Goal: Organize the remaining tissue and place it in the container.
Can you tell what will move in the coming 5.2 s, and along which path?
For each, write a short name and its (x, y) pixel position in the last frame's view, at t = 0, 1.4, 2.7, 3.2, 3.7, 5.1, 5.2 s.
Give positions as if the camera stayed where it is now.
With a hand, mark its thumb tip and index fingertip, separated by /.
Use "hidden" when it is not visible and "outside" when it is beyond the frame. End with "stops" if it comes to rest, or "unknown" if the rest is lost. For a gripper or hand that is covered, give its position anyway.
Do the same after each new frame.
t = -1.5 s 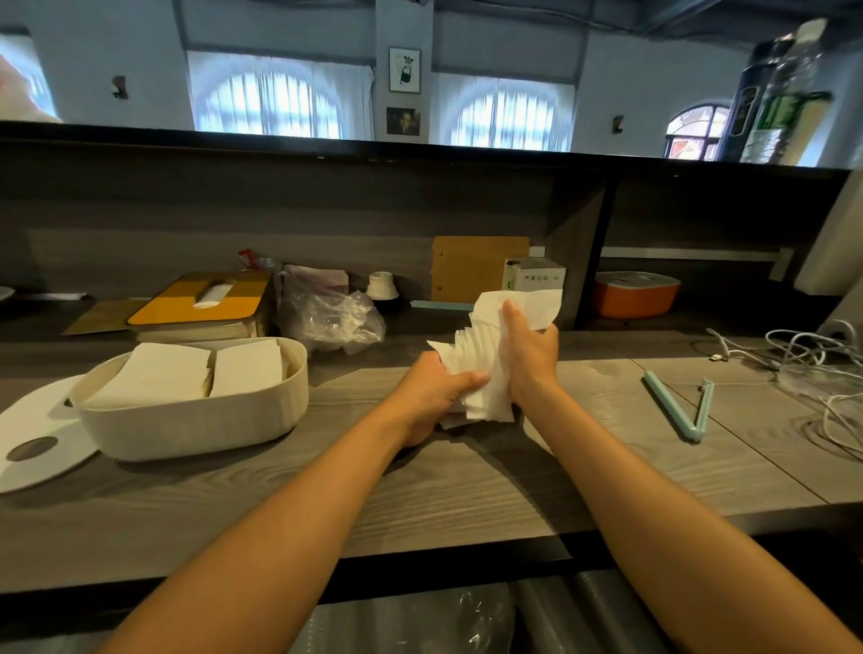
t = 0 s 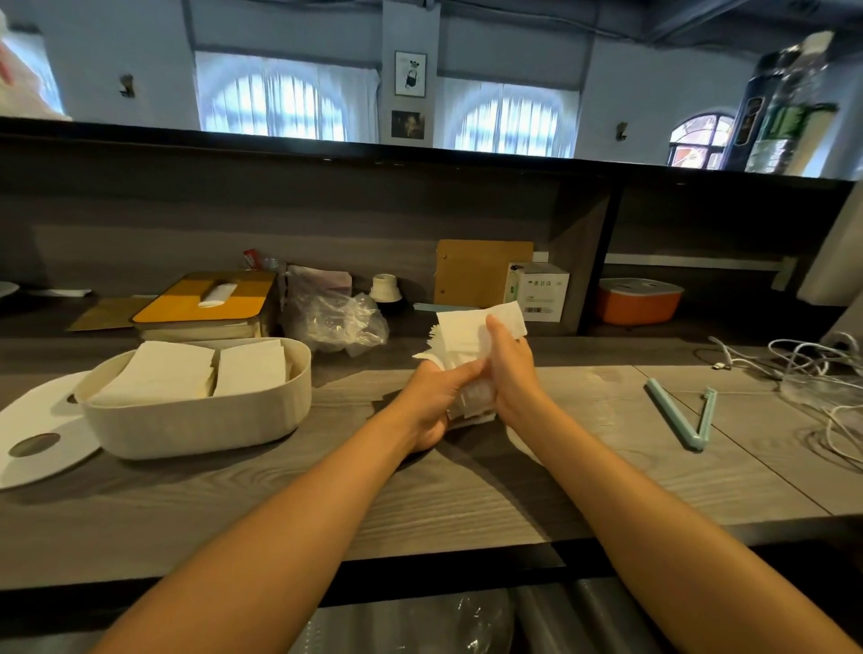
stack of white tissues: (472, 348) (459, 358) (417, 365) (441, 359) (430, 355) (457, 350) (452, 347)
left hand: (485, 361)/(480, 348) (452, 331)/(472, 337) (399, 341)/(418, 346) (450, 379)/(450, 352) (427, 348)/(428, 343) (453, 361)/(446, 347) (439, 352)/(427, 339)
right hand: (486, 320)/(486, 334) (467, 327)/(463, 333) (477, 320)/(486, 302) (456, 343)/(462, 338) (452, 353)/(455, 359) (462, 336)/(472, 311) (462, 342)/(472, 320)

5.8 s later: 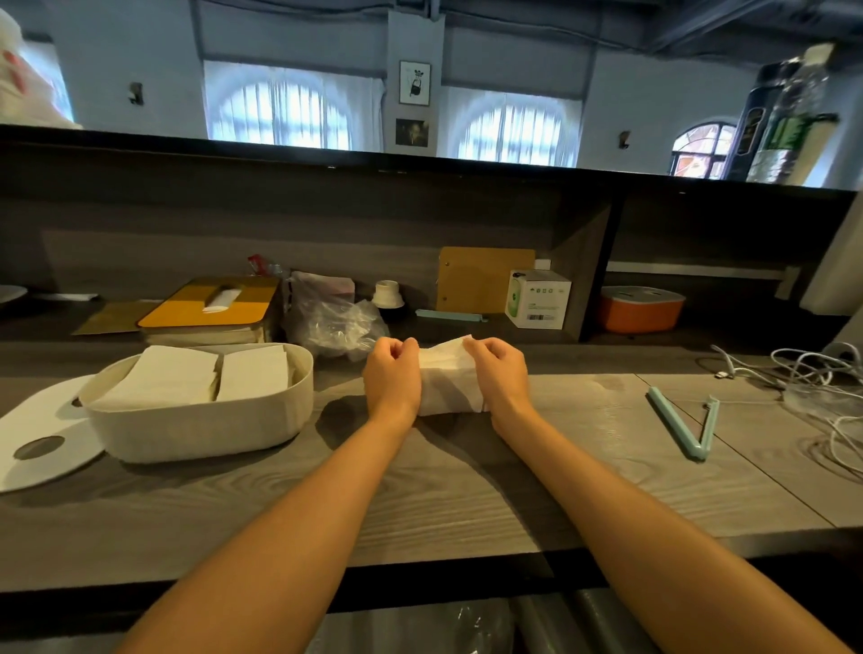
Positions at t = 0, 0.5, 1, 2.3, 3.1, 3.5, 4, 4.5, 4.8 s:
left hand: (412, 338)/(412, 348) (413, 341)/(417, 343) (411, 328)/(420, 365) (478, 386)/(474, 376) (482, 390)/(495, 382) (440, 341)/(463, 355) (468, 377)/(471, 365) (443, 337)/(474, 349) (417, 329)/(464, 348)
right hand: (467, 335)/(463, 346) (469, 342)/(464, 348) (461, 327)/(448, 342) (461, 332)/(461, 336) (479, 314)/(471, 312) (539, 293)/(537, 290) (460, 340)/(454, 330) (470, 328)/(463, 329) (486, 304)/(480, 303)

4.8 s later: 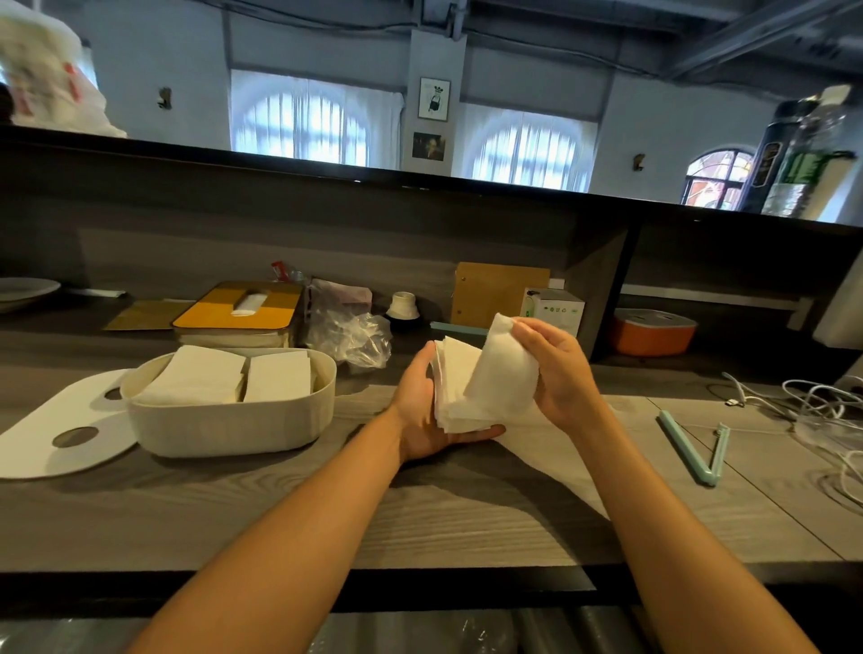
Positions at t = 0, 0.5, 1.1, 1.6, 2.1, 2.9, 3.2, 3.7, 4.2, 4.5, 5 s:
stack of white tissues: (472, 386) (475, 394) (475, 389) (482, 395) (461, 377) (464, 402) (462, 403) (462, 405) (467, 415) (437, 383) (469, 375)
left hand: (436, 342)/(480, 363) (487, 380)/(495, 371) (461, 350)/(492, 367) (497, 406)/(501, 387) (449, 371)/(435, 351) (431, 355)/(441, 359) (431, 353)/(437, 356) (437, 357)/(444, 373) (447, 364)/(448, 396) (396, 337)/(406, 365) (467, 367)/(454, 366)
right hand: (506, 322)/(500, 320) (474, 360)/(473, 348) (490, 350)/(487, 341) (483, 353)/(476, 332) (475, 379)/(475, 353) (479, 364)/(470, 361) (478, 366)/(470, 359) (479, 359)/(479, 363) (482, 368)/(473, 370) (445, 384)/(450, 349) (483, 349)/(478, 349)

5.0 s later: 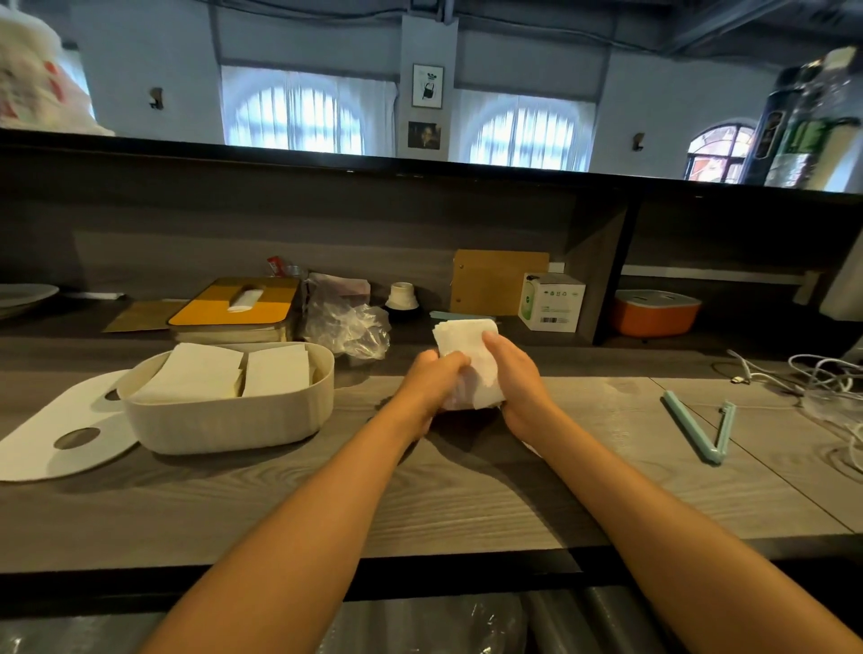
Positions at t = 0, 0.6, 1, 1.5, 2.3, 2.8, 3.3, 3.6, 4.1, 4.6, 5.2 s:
stack of white tissues: (469, 361) (457, 356) (468, 379) (469, 387) (444, 335) (312, 325) (283, 297) (254, 346) (242, 371) stops
left hand: (467, 354)/(453, 354) (436, 333)/(423, 325) (437, 334)/(435, 338) (427, 343)/(442, 361) (430, 292)/(427, 310) (312, 329)/(304, 312) (162, 256)/(195, 289) (195, 297)/(217, 338) (177, 299)/(207, 346) (194, 386)/(204, 385) (18, 277)/(89, 306)
right hand: (482, 335)/(478, 335) (472, 355)/(471, 334) (485, 336)/(490, 337) (488, 346)/(478, 354) (452, 321)/(462, 288) (331, 300)/(337, 312) (311, 294)/(324, 298) (274, 334)/(299, 334) (260, 375)/(256, 353) (259, 381)/(261, 360) (163, 294)/(161, 291)

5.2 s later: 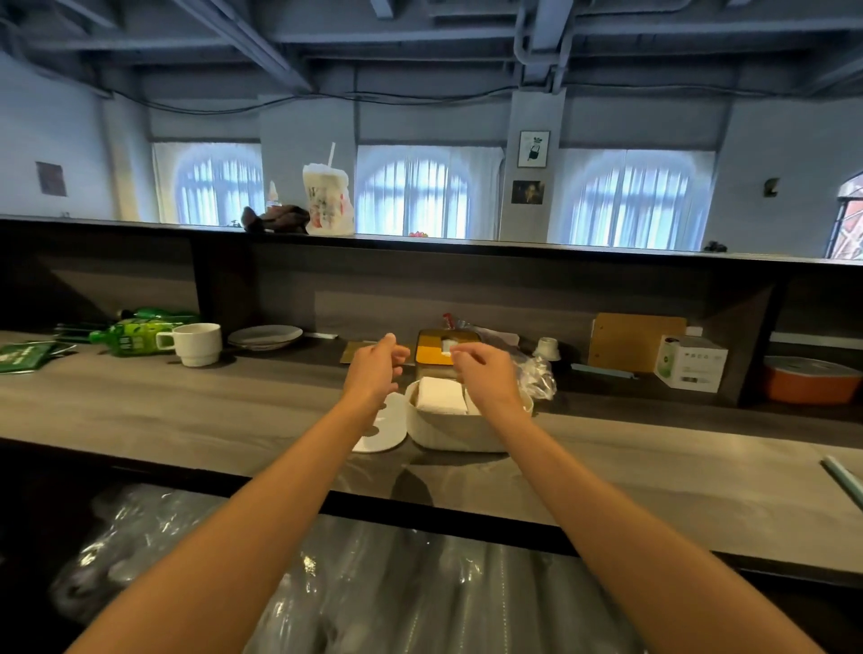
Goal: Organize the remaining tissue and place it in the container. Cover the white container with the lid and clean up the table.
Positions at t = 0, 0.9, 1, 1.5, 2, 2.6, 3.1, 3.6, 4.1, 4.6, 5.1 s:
white oval lid with two holes: (386, 425) (356, 420) (348, 423) (375, 383) (451, 374) (468, 378) (465, 398) (471, 411) (470, 412) (471, 417) (474, 410)
white oval container: (461, 423) (461, 423) (461, 423) (461, 423) (461, 423) (461, 423) (461, 423) (461, 423) (461, 423) (461, 423) (477, 442)
left hand: (388, 336)/(409, 353) (323, 399)/(317, 410) (333, 413)/(316, 421) (322, 371)/(331, 371) (388, 335)/(392, 337) (416, 332)/(421, 349) (420, 364)/(425, 383) (445, 372)/(439, 394) (446, 376)/(445, 382) (466, 397)/(460, 381) (419, 399)/(429, 396)
right hand: (458, 349)/(448, 346) (376, 409)/(347, 429) (377, 410)/(343, 431) (393, 363)/(411, 333) (508, 352)/(505, 343) (504, 367)/(517, 366) (503, 386)/(509, 396) (491, 386)/(499, 385) (483, 392)/(479, 389) (480, 400)/(475, 385) (522, 391)/(520, 391)

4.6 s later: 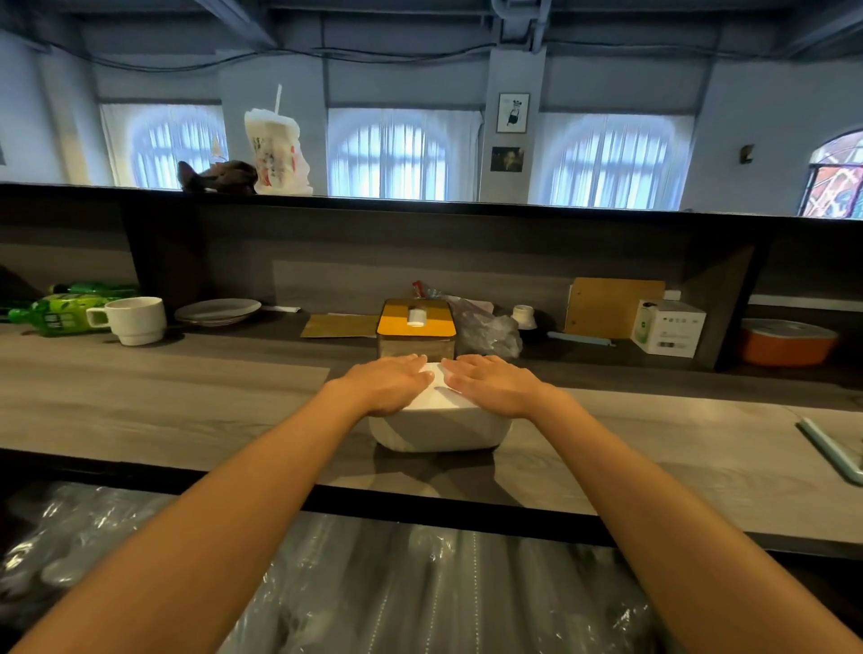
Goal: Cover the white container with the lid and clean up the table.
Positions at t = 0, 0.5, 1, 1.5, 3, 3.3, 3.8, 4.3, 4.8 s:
left hand: (431, 369)/(425, 352) (378, 373)/(391, 369) (371, 378)/(388, 360) (384, 374)/(403, 371) (438, 381)/(442, 377) (439, 387)/(442, 369) (388, 383)/(372, 365) (376, 381)/(375, 371) (410, 364)/(391, 381)
right hand: (445, 372)/(441, 356) (491, 360)/(490, 361) (502, 378)/(492, 367) (475, 363)/(483, 376) (458, 364)/(450, 370) (455, 382)/(443, 365) (498, 387)/(504, 383) (498, 385)/(508, 376) (485, 371)/(503, 386)

